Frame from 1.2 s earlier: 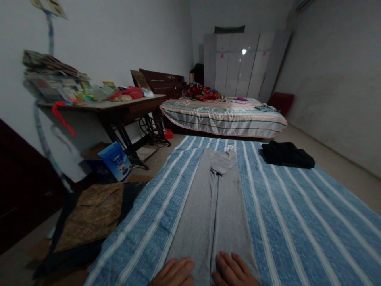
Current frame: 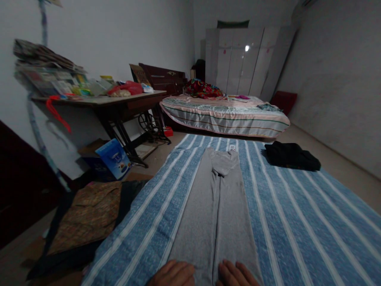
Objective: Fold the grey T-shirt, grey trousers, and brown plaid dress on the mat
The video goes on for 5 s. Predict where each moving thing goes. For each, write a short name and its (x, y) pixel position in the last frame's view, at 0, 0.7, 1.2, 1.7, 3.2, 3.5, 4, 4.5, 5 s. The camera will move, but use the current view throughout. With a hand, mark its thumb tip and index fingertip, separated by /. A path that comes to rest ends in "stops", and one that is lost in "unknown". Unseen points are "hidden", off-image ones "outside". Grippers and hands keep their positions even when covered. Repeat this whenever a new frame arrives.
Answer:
grey T-shirt: hidden (217, 212) (217, 215) (218, 216) (219, 211) (221, 205) (219, 191) stops

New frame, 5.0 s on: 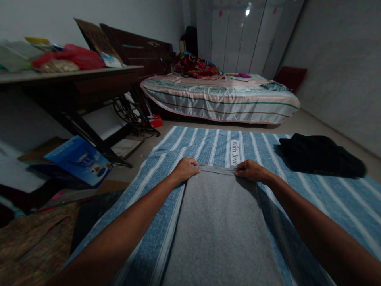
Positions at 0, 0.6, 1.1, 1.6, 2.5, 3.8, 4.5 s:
grey T-shirt: (220, 221) (220, 218) (217, 218) (221, 221) (221, 220) (221, 203) (220, 202)
left hand: (200, 171)/(199, 170) (199, 170)/(197, 168) (198, 168)/(195, 164) (214, 200)/(218, 191) unknown
right hand: (236, 175)/(240, 178) (236, 172)/(236, 175) (235, 170)/(235, 172) (237, 189)/(232, 188) (245, 205)/(241, 201) (243, 181)/(238, 178) (254, 174)/(252, 169)

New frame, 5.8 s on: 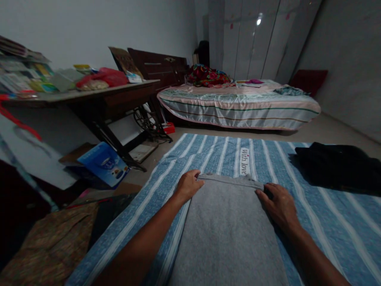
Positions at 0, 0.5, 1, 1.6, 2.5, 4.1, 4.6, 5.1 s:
grey T-shirt: (226, 226) (226, 232) (231, 243) hidden outside (233, 222) (233, 235) (238, 262)
left hand: (202, 182)/(202, 175) (205, 182)/(202, 171) (209, 183)/(208, 179) unknown

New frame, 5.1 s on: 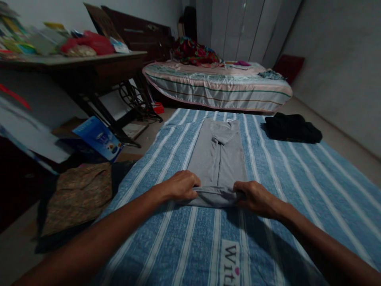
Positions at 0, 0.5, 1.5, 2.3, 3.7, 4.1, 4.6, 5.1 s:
grey T-shirt: (218, 164) (217, 177) (216, 178) (217, 176) (214, 180) (216, 181) (216, 177) (218, 176)
left hand: (193, 194)/(192, 197) (187, 235)/(184, 236) (208, 231)/(205, 231) (205, 225)/(205, 233) (208, 232)/(207, 239) (213, 239)/(207, 239) (210, 205)/(210, 191) (212, 218)/(214, 194)
right hand: (241, 203)/(236, 199) (250, 246)/(247, 240) (229, 251)/(226, 242) (226, 254)/(216, 234) (212, 155)/(215, 157) (215, 158)/(217, 160) (207, 164)/(207, 158) (206, 175)/(207, 166)

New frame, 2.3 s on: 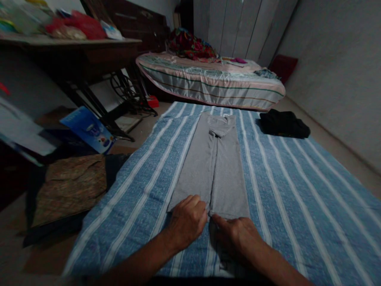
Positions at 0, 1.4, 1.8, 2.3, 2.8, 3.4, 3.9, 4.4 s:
left hand: (202, 209)/(202, 217) (205, 216)/(204, 222) (210, 222)/(204, 222) (207, 192)/(207, 180) (209, 205)/(210, 183) (207, 205)/(208, 185) (209, 208)/(209, 185) (207, 210)/(212, 188)
right hand: (221, 235)/(212, 219) (209, 148)/(212, 149) (211, 150)/(213, 153) (204, 155)/(204, 150) (203, 166)/(204, 157) (221, 222)/(216, 209) (231, 217)/(221, 214) (224, 218)/(216, 210)

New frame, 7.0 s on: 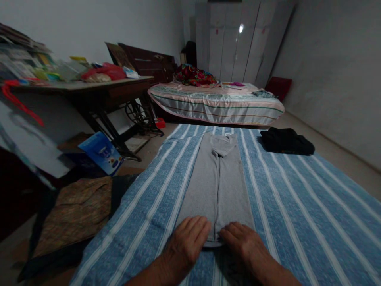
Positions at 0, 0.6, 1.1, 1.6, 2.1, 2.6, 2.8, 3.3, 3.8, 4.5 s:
grey T-shirt: (218, 186) (218, 188) (220, 179) (218, 174) stops
left hand: (200, 238)/(212, 227) (189, 236)/(204, 230) (191, 224)/(205, 223) unknown
right hand: (226, 241)/(220, 239) (227, 243)/(219, 236) (248, 223)/(236, 235) unknown

